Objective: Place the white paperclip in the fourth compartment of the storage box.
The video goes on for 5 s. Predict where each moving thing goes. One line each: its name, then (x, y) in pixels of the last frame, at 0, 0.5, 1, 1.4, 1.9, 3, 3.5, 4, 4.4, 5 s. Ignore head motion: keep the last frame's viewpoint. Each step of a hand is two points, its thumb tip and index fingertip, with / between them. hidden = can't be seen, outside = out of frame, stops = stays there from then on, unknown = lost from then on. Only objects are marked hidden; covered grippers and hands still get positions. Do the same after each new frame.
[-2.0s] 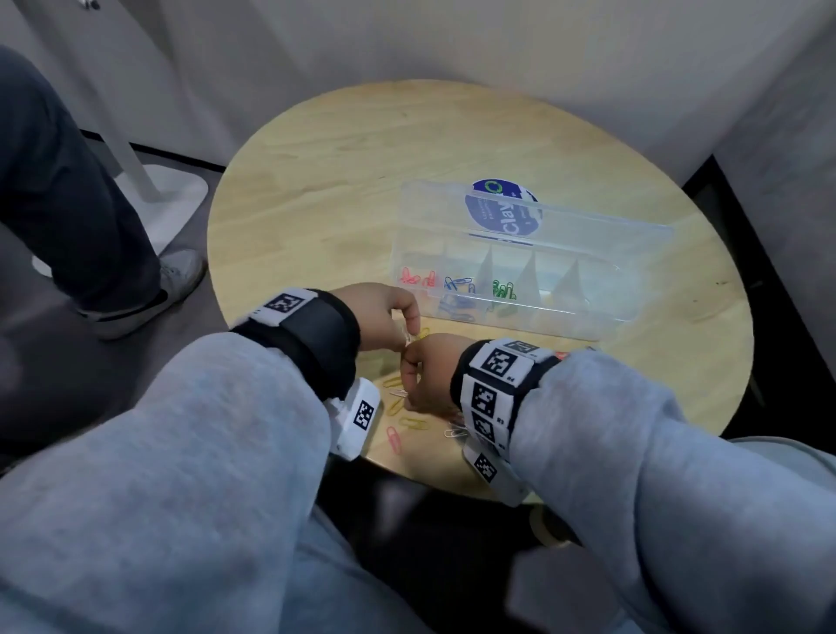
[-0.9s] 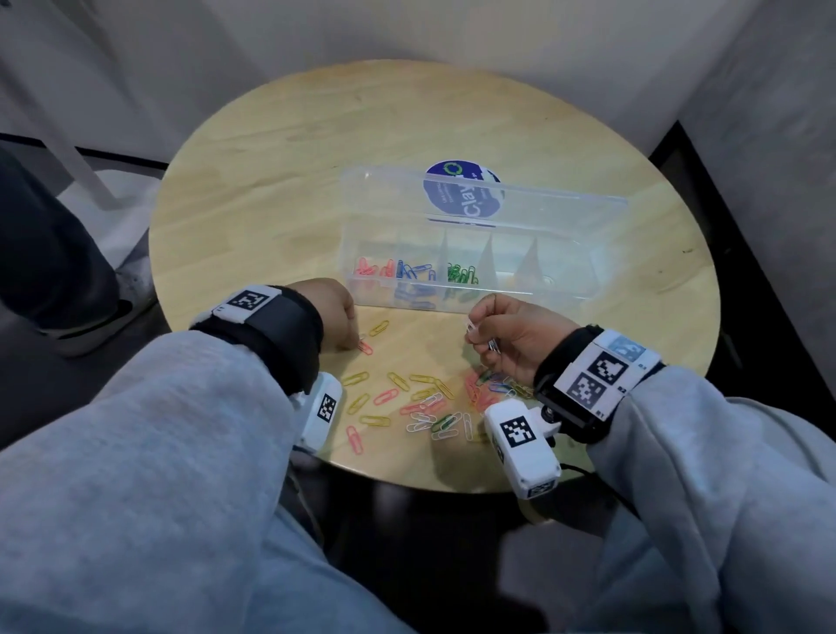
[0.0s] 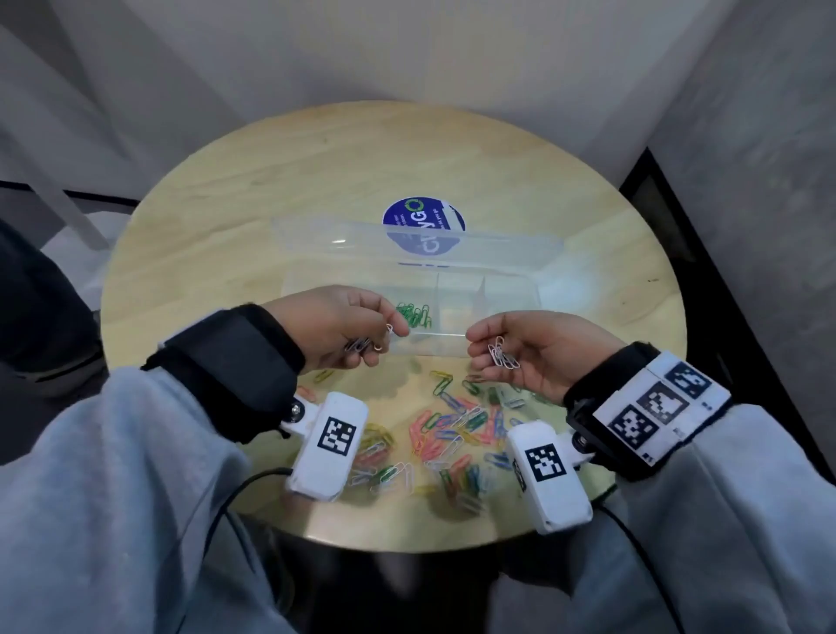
bunch of white paperclips: (500, 353) (487, 340) (474, 328) (465, 319) (465, 319) hidden hidden hidden hidden hidden
bunch of white paperclips: (366, 345) (423, 302) (448, 312) (465, 319) (465, 319) hidden hidden hidden hidden hidden
bunch of green paperclips: hidden hidden hidden hidden hidden hidden (484, 386) (475, 385) (467, 384) (456, 382)
left hand: (389, 348)/(402, 337) (444, 289)/(462, 281) (485, 288)/(493, 265) (483, 380)/(482, 372) (471, 382)/(479, 381) (486, 380)/(503, 383) (483, 374)/(508, 384) (496, 390)/(501, 378) (495, 403)/(493, 395) (463, 374)/(474, 365)
right hand: (495, 342)/(472, 337) (496, 302)/(468, 272) (573, 355)/(571, 356) (571, 394)/(555, 395) (546, 399)/(542, 395) (551, 401)/(549, 406) (542, 375)/(556, 377) (530, 389)/(524, 386) (528, 401)/(535, 401) (542, 382)/(541, 393)

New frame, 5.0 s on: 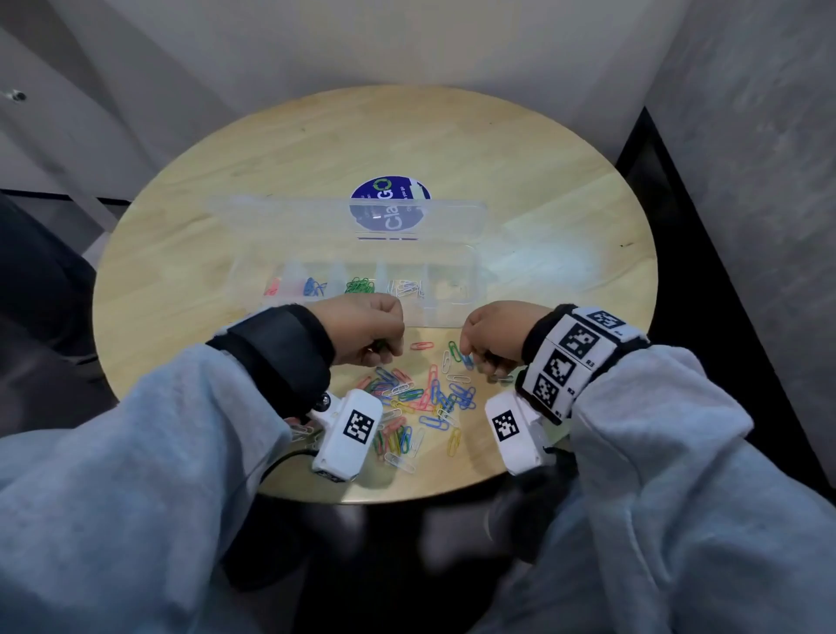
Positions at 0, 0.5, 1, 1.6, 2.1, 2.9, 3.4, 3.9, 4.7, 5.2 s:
bunch of green paperclips: (379, 346) (393, 344) (381, 345) (365, 346) hidden hidden (365, 367) (400, 396) hidden hidden
bunch of green paperclips: hidden hidden hidden (453, 342) hidden hidden hidden hidden (491, 330) (452, 297)
left hand: (392, 340)/(390, 328) (404, 366)/(411, 366) (415, 388)/(417, 381) (373, 340)/(370, 331) (375, 368)/(389, 372) (397, 425)/(395, 414) (372, 353)/(388, 363) (401, 421)/(414, 416) (399, 438)/(400, 420) (361, 356)/(369, 353)
right hand: (477, 347)/(470, 357) (470, 352)/(454, 352) (453, 358)/(457, 361) (463, 346)/(456, 341) (454, 365)/(450, 374) (465, 388)/(442, 385) (458, 384)/(463, 378) (480, 345)/(460, 355) (486, 320)/(474, 316) (463, 304)/(431, 288)

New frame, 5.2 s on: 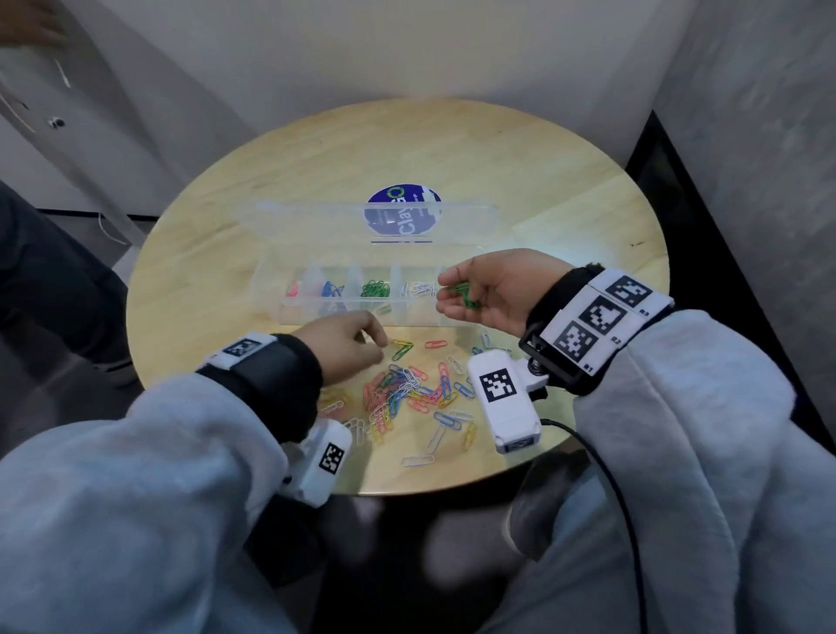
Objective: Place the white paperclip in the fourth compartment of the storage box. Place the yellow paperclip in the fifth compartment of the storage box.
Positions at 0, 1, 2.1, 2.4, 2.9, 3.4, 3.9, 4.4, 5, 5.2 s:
bunch of green paperclips: (465, 294) (374, 288) hidden hidden hidden hidden hidden hidden hidden hidden
bunch of blue paperclips: (475, 381) (475, 381) (475, 381) (475, 381) (475, 381) (472, 384) (482, 362) (494, 337) (519, 297) (534, 308)
left hand: (378, 353)/(386, 350) (365, 262)/(384, 236) (449, 380)/(438, 380) (446, 377)/(441, 375) (411, 352)/(443, 354) (445, 424)/(443, 400) (452, 419)/(456, 409) (437, 408)/(436, 408) (450, 340)/(451, 347) (457, 372)/(469, 372)
right hand: (476, 300)/(444, 285) (453, 266)/(433, 268) unknown

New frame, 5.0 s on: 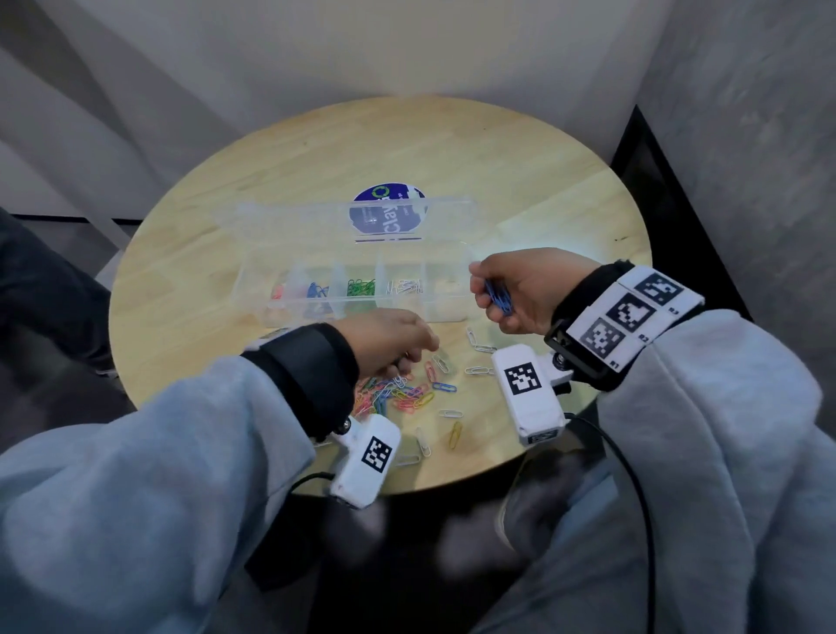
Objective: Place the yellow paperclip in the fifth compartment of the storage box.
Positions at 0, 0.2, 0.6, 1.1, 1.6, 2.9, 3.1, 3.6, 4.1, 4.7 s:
bunch of blue paperclips: (499, 295) (514, 306) hidden hidden hidden (402, 285) (402, 285) (402, 285) (402, 285) hidden
blue paperclip: (444, 387) (444, 387) (398, 371) (338, 351) hidden (368, 260) (374, 257) (309, 241) (315, 291) hidden
left hand: (433, 339)/(434, 346) (441, 371)/(454, 371) (443, 385)/(441, 389) (371, 347)/(365, 328) (370, 401)/(389, 397) (371, 268)/(359, 268) (373, 267)/(363, 267) (310, 249)/(301, 252) (307, 259)/(308, 248) (300, 300)/(305, 304)
right hand: (469, 272)/(479, 290) (465, 285)/(490, 293) (456, 302)/(483, 312) (425, 320)/(454, 328) (424, 320)/(453, 327) (427, 261)/(402, 250) (428, 255)/(411, 250) (424, 264)/(414, 265) (418, 266)/(410, 264) (382, 328)/(385, 302)

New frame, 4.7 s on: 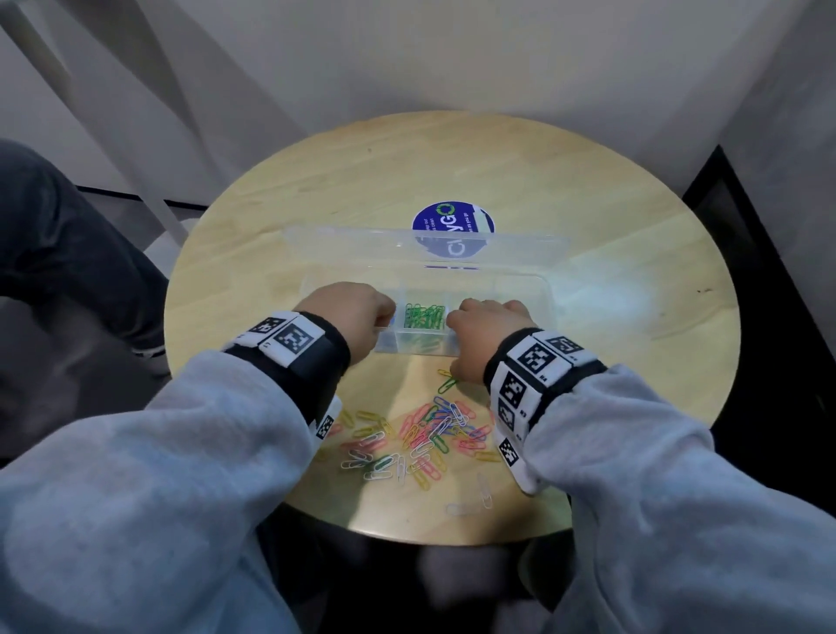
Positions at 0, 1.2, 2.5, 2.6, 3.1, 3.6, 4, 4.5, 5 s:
clear plastic storage box: (426, 295) (428, 297) (432, 288) (432, 288) (432, 288) (434, 297) (433, 299) (433, 302) (441, 310)
bunch of blue paperclips: hidden hidden hidden (445, 319) (433, 329) (367, 282) (387, 318) (387, 318) hidden
left hand: (366, 319)/(372, 326) (365, 324)/(374, 326) (432, 322)/(438, 318) (432, 325)/(433, 321) (418, 335)/(418, 329) (362, 279)/(357, 275) (381, 304)/(384, 295) (356, 329)/(359, 330) (367, 336)/(369, 331)
right hand: (448, 359)/(450, 330) (464, 341)/(455, 341) (427, 333)/(442, 315) (430, 333)/(439, 317) (408, 351)/(435, 323) (458, 357)/(465, 347) (469, 356)/(468, 351) (460, 331)/(450, 334) (423, 296)/(391, 285)

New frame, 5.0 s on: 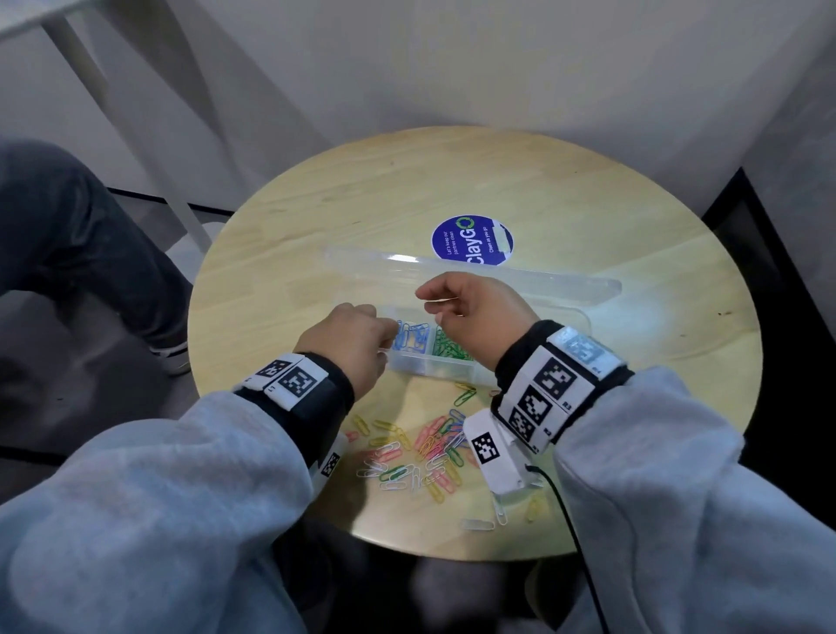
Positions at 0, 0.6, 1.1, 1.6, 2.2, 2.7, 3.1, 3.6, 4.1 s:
clear plastic storage box: (460, 323) (450, 305) stops
bunch of white paperclips: hidden (570, 408) (570, 408) (560, 416) (548, 426) (600, 367) (613, 366) hidden hidden
bunch of white paperclips: hidden hidden hidden hidden (476, 421) (476, 402) (477, 385) hidden hidden
left hand: (386, 346)/(388, 341) (382, 338)/(383, 326) (478, 429)/(492, 418) (479, 432)/(477, 419) (475, 414)/(486, 411) (474, 387)/(478, 382) (495, 364)/(514, 376) (524, 415)/(533, 406) (509, 404)/(514, 396)
right hand: (444, 308)/(413, 297) (567, 322)/(550, 330) (594, 409)/(571, 370) (560, 444)/(559, 408) (563, 427)/(554, 422) (584, 364)/(583, 361) (599, 349)/(597, 350) (589, 439)/(585, 431) (586, 407)/(596, 408)

